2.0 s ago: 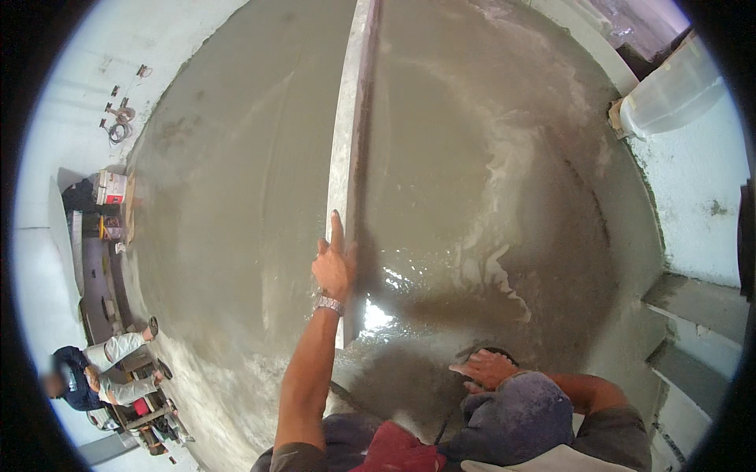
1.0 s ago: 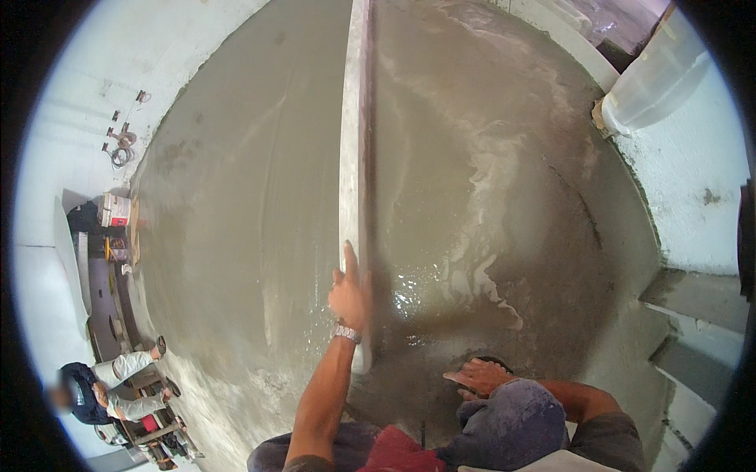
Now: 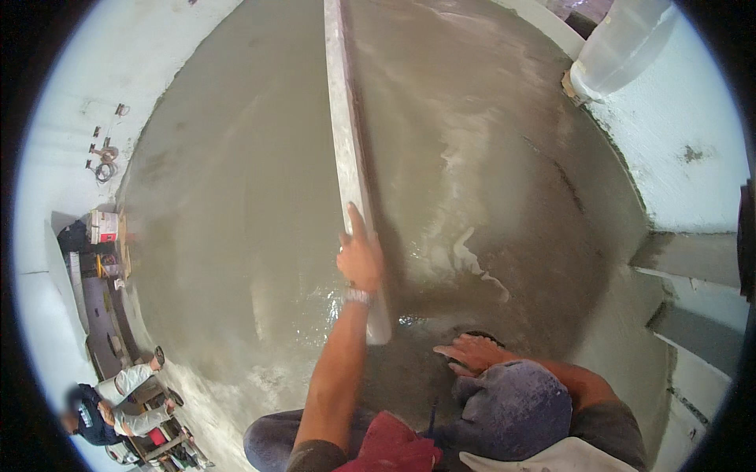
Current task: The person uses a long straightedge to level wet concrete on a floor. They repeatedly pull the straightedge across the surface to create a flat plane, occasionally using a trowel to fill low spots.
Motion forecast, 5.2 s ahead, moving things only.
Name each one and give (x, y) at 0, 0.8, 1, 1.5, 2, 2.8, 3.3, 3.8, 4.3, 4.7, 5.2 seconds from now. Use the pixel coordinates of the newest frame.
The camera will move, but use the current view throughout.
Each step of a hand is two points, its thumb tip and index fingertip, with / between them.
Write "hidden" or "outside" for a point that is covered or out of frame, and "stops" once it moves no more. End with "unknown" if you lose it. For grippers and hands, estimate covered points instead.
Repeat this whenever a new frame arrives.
long aluminum straightedge: (346, 142) (378, 151) (394, 147) (415, 146) (436, 141) (461, 130) (483, 128) (498, 121) (503, 100) (383, 120) (383, 120)
left hand: (374, 237)/(348, 206) (399, 258)/(376, 226) (408, 242)/(384, 209) (418, 241)/(395, 207) (437, 228)/(415, 191) (461, 224)/(441, 185) (479, 213)/(456, 176) (492, 198)/(471, 161) (514, 157)/(485, 125) (333, 207)/(318, 179) (340, 462)/(335, 469)
right hand: (454, 367)/(439, 348) (481, 357)/(480, 334) (478, 358)/(478, 334) (475, 360)/(476, 334) (477, 360)/(478, 334) (476, 361)/(478, 351) (476, 362)/(476, 351) (474, 364)/(475, 351) (473, 364)/(473, 351) (483, 369)/(481, 359) (508, 331)/(506, 323)

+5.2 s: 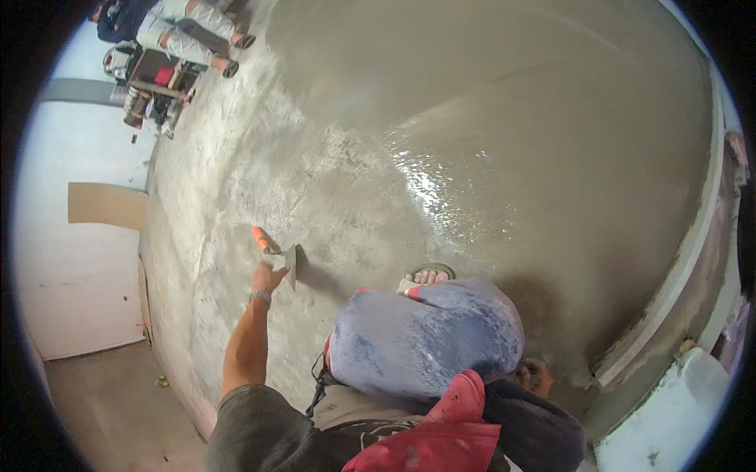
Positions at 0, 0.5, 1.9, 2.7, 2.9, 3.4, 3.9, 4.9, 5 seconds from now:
long aluminum straightedge: (697, 236) (697, 236) (690, 225) (701, 207) (699, 212) (700, 210) (702, 213) (703, 203) (704, 205)
orange-handled trowel: (279, 253) (279, 246) (704, 272) (714, 210) (716, 205) (716, 251) (723, 262) (708, 259) (700, 254)
left hand: (285, 267)/(269, 265) (279, 229)/(273, 232) (688, 256)/(694, 236) stops
right hand: (525, 369)/(529, 363) (602, 351)/(611, 336) (692, 283)/(702, 284) (712, 220)/(710, 220) (715, 213)/(713, 213) (703, 262)/(715, 262) (713, 271)/(723, 268) (695, 279)/(708, 267) (688, 276)/(701, 263)

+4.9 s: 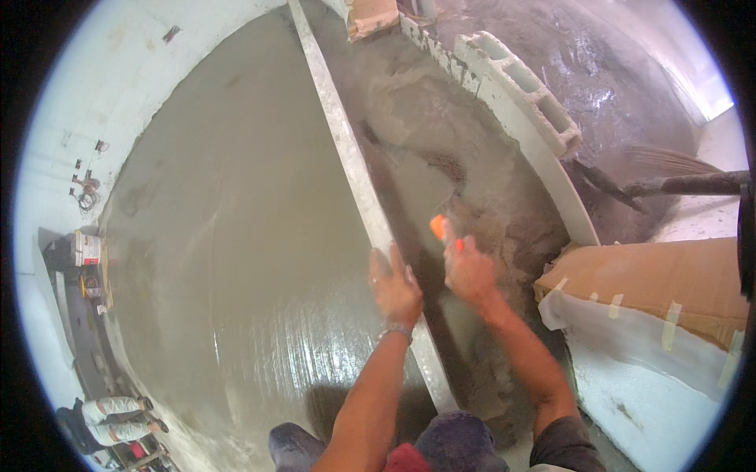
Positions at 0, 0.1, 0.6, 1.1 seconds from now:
orange-handled trowel: (444, 212) (432, 227) (464, 149) (426, 239)
right hand: (453, 259)/(452, 222) (444, 269)/(440, 235) (465, 189)/(471, 158) (432, 284)/(433, 252)

